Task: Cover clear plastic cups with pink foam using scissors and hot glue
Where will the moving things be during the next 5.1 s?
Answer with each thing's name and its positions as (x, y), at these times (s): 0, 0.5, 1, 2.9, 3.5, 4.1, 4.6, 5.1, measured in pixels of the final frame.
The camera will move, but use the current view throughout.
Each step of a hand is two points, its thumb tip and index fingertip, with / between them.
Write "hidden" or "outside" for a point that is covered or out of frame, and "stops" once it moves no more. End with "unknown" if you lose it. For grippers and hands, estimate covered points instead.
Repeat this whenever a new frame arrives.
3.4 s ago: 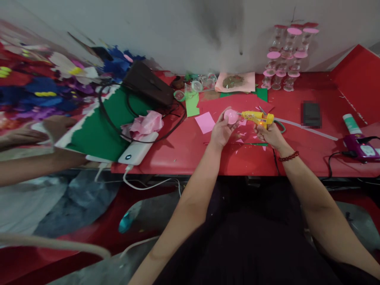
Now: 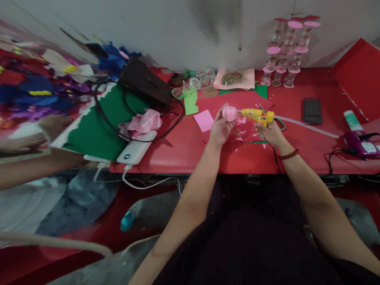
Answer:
yellow hot glue gun: (260, 116) (259, 117) (273, 112) (289, 118) stops
clear plastic cup with pink foam cover: (229, 113) (229, 113) (230, 113) (230, 122) stops
clear plastic cup: (186, 85) (186, 85) (186, 85) (186, 85) (199, 83) (216, 81) (213, 97) (229, 109)
right hand: (252, 121)/(258, 127) (251, 122)/(258, 128) (264, 119)/(268, 119) (264, 134)/(265, 140) (270, 136)/(267, 140) (257, 109)/(252, 113) (251, 111)/(248, 106) (234, 108)/(233, 102)

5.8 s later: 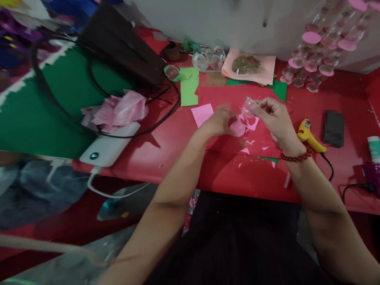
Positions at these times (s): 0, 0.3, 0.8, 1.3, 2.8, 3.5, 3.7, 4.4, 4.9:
clear plastic cup with pink foam cover: (237, 127) (242, 117) (247, 110) (255, 114) (250, 119) (249, 125) (248, 125) (248, 125) (246, 121)
clear plastic cup: (249, 108) (269, 111) (278, 115) (277, 115) (275, 121) (274, 121) (271, 121) (268, 121) (271, 111)
left hand: (235, 135)/(235, 124) (242, 126)/(241, 114) (245, 117)/(249, 106) (253, 117)/(259, 102) (247, 106)/(258, 107) (247, 118)/(254, 114) (247, 119)/(253, 116) (248, 120)/(252, 117) (242, 111)/(250, 109)
right hand: (248, 104)/(259, 113) (272, 104)/(276, 115) (280, 105)/(270, 107) (281, 104)/(271, 104) (254, 125)/(257, 107) (248, 127)/(251, 111) (248, 127)/(250, 110) (247, 126)/(250, 110) (246, 128)/(261, 100)

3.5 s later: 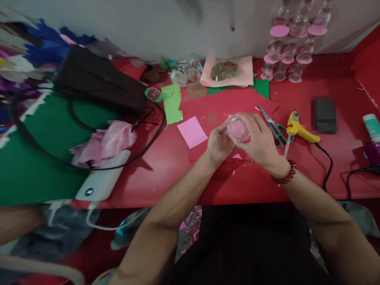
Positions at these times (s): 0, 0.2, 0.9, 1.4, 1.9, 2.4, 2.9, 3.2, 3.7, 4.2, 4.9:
clear plastic cup with pink foam cover: (233, 130) (233, 130) (233, 130) (231, 126) (235, 124) (233, 126) (236, 123) (230, 120) (235, 125) (236, 127) (238, 126)
clear plastic cup: (240, 129) (239, 129) (239, 128) (240, 118) (248, 123) (247, 127) (251, 123) (248, 119) (245, 131) (244, 131) (247, 131)
left hand: (232, 123)/(238, 117) (232, 124)/(237, 120) (233, 124)/(236, 121) (225, 117)/(233, 113) (234, 116)/(234, 112) (236, 119)/(233, 120) (240, 119)/(235, 107) (233, 118)/(229, 101) (234, 124)/(232, 110) (243, 136)/(236, 109) (249, 143)/(234, 105)
right hand: (231, 133)/(230, 116) (232, 132)/(230, 116) (231, 132)/(231, 115) (230, 134)/(239, 103) (245, 118)/(239, 111) (244, 121)/(237, 118) (252, 110)/(243, 113) (260, 109)/(249, 110) (254, 128)/(251, 127) (248, 126)/(245, 125) (241, 127)/(242, 122)

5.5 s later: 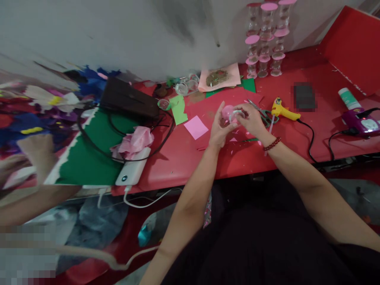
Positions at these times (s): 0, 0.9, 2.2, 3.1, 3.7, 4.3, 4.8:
clear plastic cup with pink foam cover: (228, 113) (228, 113) (229, 113) (228, 112) (226, 114) (223, 115) (221, 115)
clear plastic cup: (237, 117) (237, 116) (239, 116) (239, 116) (234, 114) (236, 114) (231, 108)
left hand: (237, 124)/(225, 100) (236, 123)/(222, 99) (237, 125)/(224, 100) (238, 125)/(224, 99) (229, 116)/(224, 104) (232, 120)/(222, 103) (226, 115)/(219, 109)
right hand: (231, 115)/(232, 111) (230, 118)/(231, 111) (233, 116)/(231, 110) (234, 117)/(232, 110) (225, 123)/(227, 105) (232, 109)/(236, 115) (244, 97)/(246, 110)

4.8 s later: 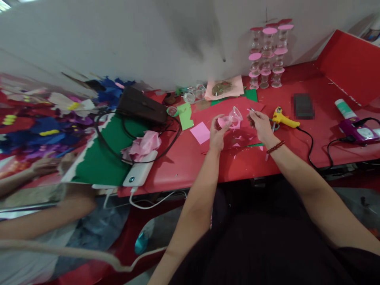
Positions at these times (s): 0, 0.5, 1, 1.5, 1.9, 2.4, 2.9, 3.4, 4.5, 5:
yellow hot glue gun: (283, 120) (283, 120) (283, 120) (283, 120) (279, 117) (279, 115) (290, 88) (262, 107) (248, 118) (247, 118)
clear plastic cup with pink foam cover: (225, 122) (232, 126) (239, 123) (238, 124) (218, 119) (219, 120) (223, 121) (219, 122) (220, 124) (221, 124)
clear plastic cup: (235, 116) (237, 114) (241, 111) (230, 119) (212, 110) (216, 111) (225, 112) (227, 117) stops
left hand: (230, 122)/(224, 116) (228, 118)/(236, 124) (230, 122)/(233, 118) (238, 127)/(235, 120) (221, 118)/(218, 115) (225, 121)/(218, 117) (228, 123)/(221, 116) (225, 125)/(219, 116) stops
right hand: (247, 106)/(249, 118) (231, 131)/(233, 121) (233, 126)/(236, 122) (235, 132)/(233, 121) (282, 118)/(278, 113) (284, 122)/(285, 118) (280, 105)/(284, 104) (254, 118)/(256, 114) (241, 124)/(245, 127) (240, 123)/(248, 129)

